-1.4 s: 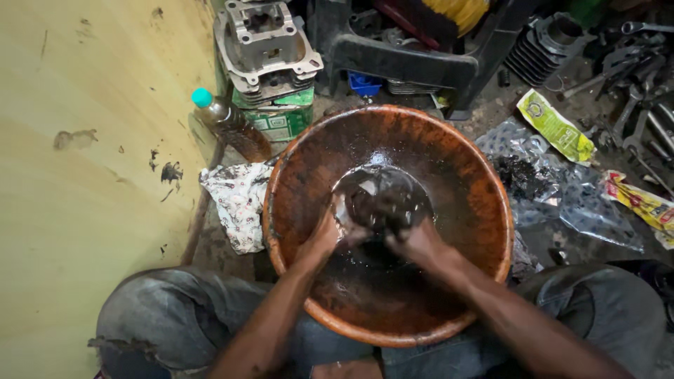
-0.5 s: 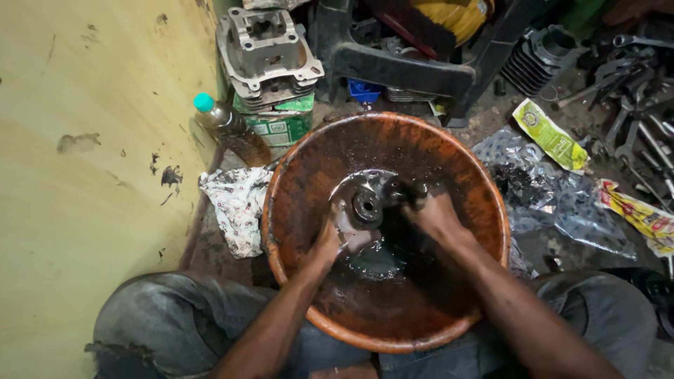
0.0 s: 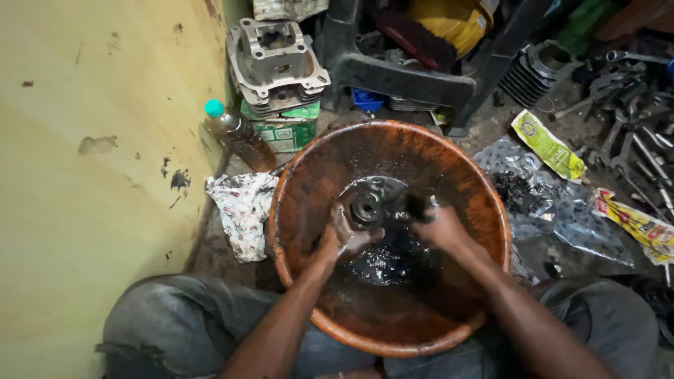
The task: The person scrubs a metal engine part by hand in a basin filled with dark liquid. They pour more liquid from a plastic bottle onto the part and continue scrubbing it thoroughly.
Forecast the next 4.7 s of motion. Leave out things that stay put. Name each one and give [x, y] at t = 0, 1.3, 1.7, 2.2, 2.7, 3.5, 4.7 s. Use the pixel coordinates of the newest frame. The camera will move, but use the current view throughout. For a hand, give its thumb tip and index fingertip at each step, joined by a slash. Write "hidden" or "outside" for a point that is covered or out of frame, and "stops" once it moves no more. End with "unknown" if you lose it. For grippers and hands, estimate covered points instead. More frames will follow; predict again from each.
black ribbed cylindrical engine part: [364, 213] [361, 226] [358, 231] [361, 235] [347, 217] [363, 219] [362, 226]
dark soaked scrubbing rag: [415, 208] [422, 216] [395, 222] [397, 220] [398, 221] [396, 216] [388, 214]
left hand: [379, 232]/[355, 196] [375, 224]/[372, 208] [371, 218]/[373, 210] [367, 217]/[371, 216] [340, 180]/[360, 192] [344, 186]/[361, 194] [355, 213]/[356, 201]
right hand: [409, 230]/[408, 217] [419, 215]/[424, 212] [398, 227]/[396, 196] [404, 226]/[405, 207] [395, 236]/[401, 221] [400, 218]/[400, 202] [387, 220]/[381, 205]

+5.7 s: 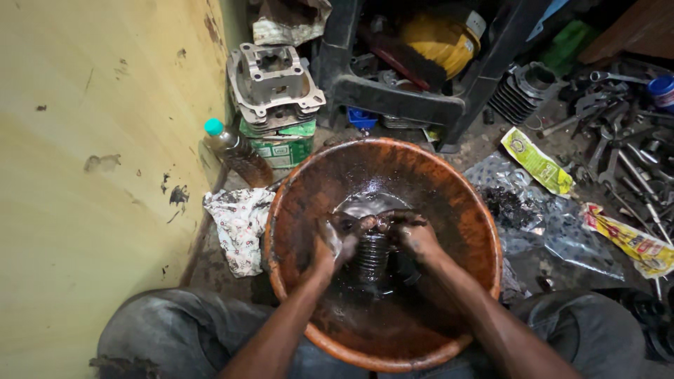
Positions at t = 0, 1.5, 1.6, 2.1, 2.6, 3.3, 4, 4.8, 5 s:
black ribbed cylindrical engine part: [370, 248] [375, 254] [374, 253] [372, 246] [362, 236] [365, 232] [366, 230] [366, 225] [364, 232]
dark soaked scrubbing rag: [399, 234] [395, 230] [394, 230] [396, 225] [392, 232] [387, 224] stops
left hand: [353, 229]/[350, 233] [373, 242]/[371, 215] [373, 243]/[369, 218] [357, 220]/[347, 221] [369, 255]/[368, 213] [376, 245]/[359, 200] [376, 234]/[354, 203] [373, 243]/[360, 207] [377, 245]/[361, 208]
right hand: [388, 226]/[382, 220] [392, 240]/[379, 224] [395, 241]/[381, 223] [394, 229]/[389, 221] [385, 243]/[379, 217] [384, 233]/[382, 224] [381, 219]/[381, 222] [379, 243]/[381, 224] [377, 237]/[374, 228]

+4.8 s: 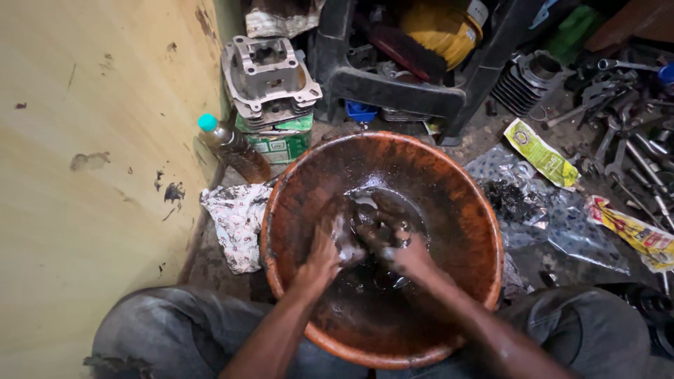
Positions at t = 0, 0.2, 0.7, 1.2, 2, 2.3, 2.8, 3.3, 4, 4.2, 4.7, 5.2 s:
black ribbed cylindrical engine part: [361, 227] [359, 234] [361, 232] [359, 228] [355, 223] [355, 221] [344, 220] [340, 217] [349, 219] [355, 221] [360, 233] [364, 239]
dark soaked scrubbing rag: [383, 232] [380, 229] [381, 225] [384, 228] [394, 229] [412, 227] [400, 244] [409, 248] [402, 246] [393, 217] [381, 220] [385, 221]
left hand: [369, 245]/[355, 209] [373, 247]/[356, 210] [372, 250]/[357, 209] [359, 244]/[345, 202] [368, 250]/[359, 206] [358, 242]/[339, 196] [361, 231]/[343, 196] [348, 233]/[347, 202] [368, 240]/[357, 205] [372, 238]/[342, 201] [370, 261]/[357, 219] [382, 269]/[385, 231]
right hand: [374, 246]/[377, 226] [373, 239]/[370, 230] [377, 227]/[372, 223] [376, 218]/[372, 217] [382, 226]/[371, 215] [418, 219]/[422, 216] [405, 260]/[405, 253] [417, 264]/[411, 258] [409, 250]/[414, 246] [403, 234]/[397, 204] [377, 234]/[379, 215] [382, 238]/[371, 209]

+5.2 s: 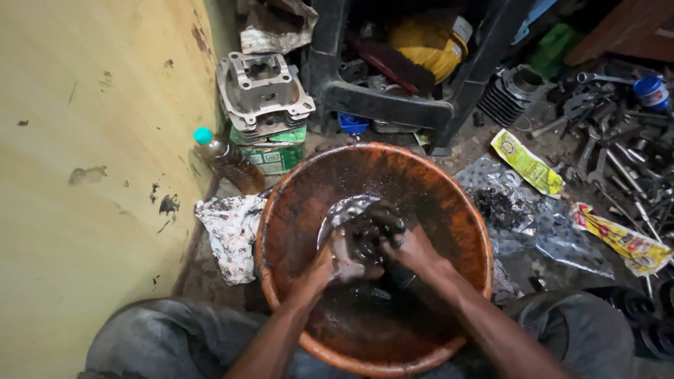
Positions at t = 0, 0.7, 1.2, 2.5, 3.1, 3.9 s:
black ribbed cylindrical engine part: [362, 245] [367, 247] [352, 235] [362, 252] [355, 247] [359, 246]
dark soaked scrubbing rag: [383, 227] [390, 231] [404, 225] [398, 229] [402, 224] [394, 227]
left hand: [380, 275]/[383, 238] [364, 272]/[354, 211] [375, 257]/[355, 210] [371, 257]/[366, 235] [364, 243]/[362, 232] [371, 248]/[361, 219]
right hand: [381, 245]/[370, 216] [392, 250]/[372, 228] [416, 236]/[412, 228] [393, 246]/[386, 222] [408, 232]/[399, 212] [390, 239]/[387, 224]

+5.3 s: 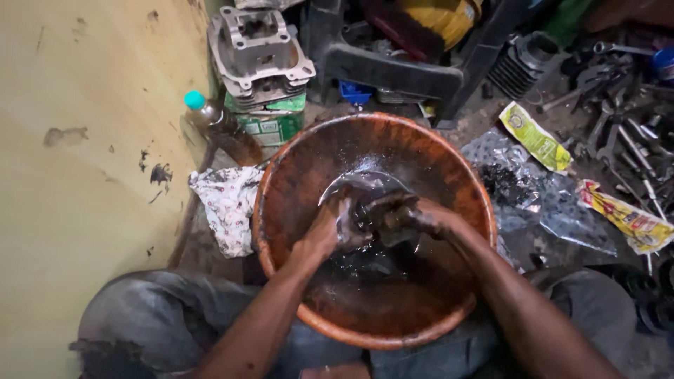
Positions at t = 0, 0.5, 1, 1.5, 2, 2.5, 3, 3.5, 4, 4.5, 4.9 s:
black ribbed cylindrical engine part: [359, 217] [354, 214] [353, 205] [351, 203] [342, 198] [353, 215] [354, 224] [354, 227] [345, 218] [346, 225] [350, 226]
dark soaked scrubbing rag: [394, 224] [389, 224] [392, 218] [411, 208] [398, 240] [384, 202] [380, 213] [387, 223] [408, 214] [383, 217] [384, 210]
left hand: [367, 236]/[363, 187] [357, 240]/[342, 192] [363, 229]/[353, 183] [358, 224]/[351, 184] [352, 218]/[346, 184] [361, 224]/[359, 204] [368, 244]/[359, 205] [363, 249]/[356, 207] [356, 235]/[352, 191] [355, 216]/[355, 196] [356, 211]/[357, 200]
right hand: [392, 223]/[376, 208] [397, 223]/[374, 204] [409, 211]/[371, 198] [419, 220]/[409, 204] [402, 244]/[404, 240] [375, 218]/[375, 211] [366, 215]/[367, 192] [373, 244]/[360, 215] [416, 221]/[423, 221] [386, 229]/[385, 209] [386, 221]/[379, 188]

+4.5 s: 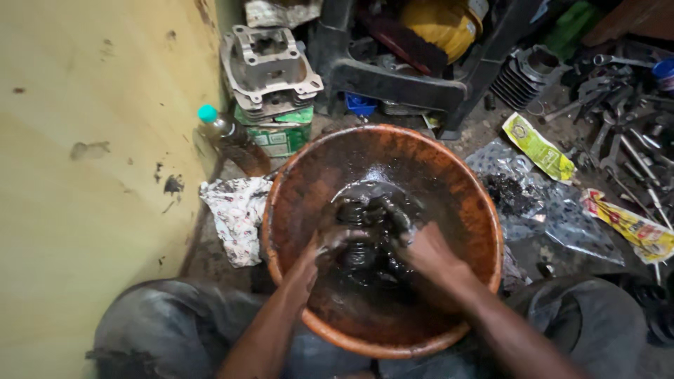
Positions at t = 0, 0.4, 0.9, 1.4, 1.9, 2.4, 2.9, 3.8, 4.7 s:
black ribbed cylindrical engine part: [356, 234] [360, 235] [342, 209] [343, 215] [344, 219] [338, 218] [348, 205] [342, 215] [345, 217]
dark soaked scrubbing rag: [393, 225] [394, 219] [397, 244] [384, 217] [384, 218] [373, 223] [411, 235] [392, 217] [385, 225]
left hand: [365, 224]/[364, 205] [366, 220]/[367, 209] [343, 200]/[352, 198] [348, 211]/[361, 211] [344, 206]/[348, 204] [339, 198]/[350, 199] [335, 195]/[345, 197] [353, 213]/[361, 212] [350, 208]/[362, 209]
right hand: [396, 238]/[395, 218] [396, 229]/[389, 197] [407, 243]/[411, 245] [377, 233]/[375, 225] [373, 240]/[375, 236] [383, 229]/[374, 230] [413, 232]/[421, 236] [383, 233]/[369, 212] [385, 221]/[381, 206]

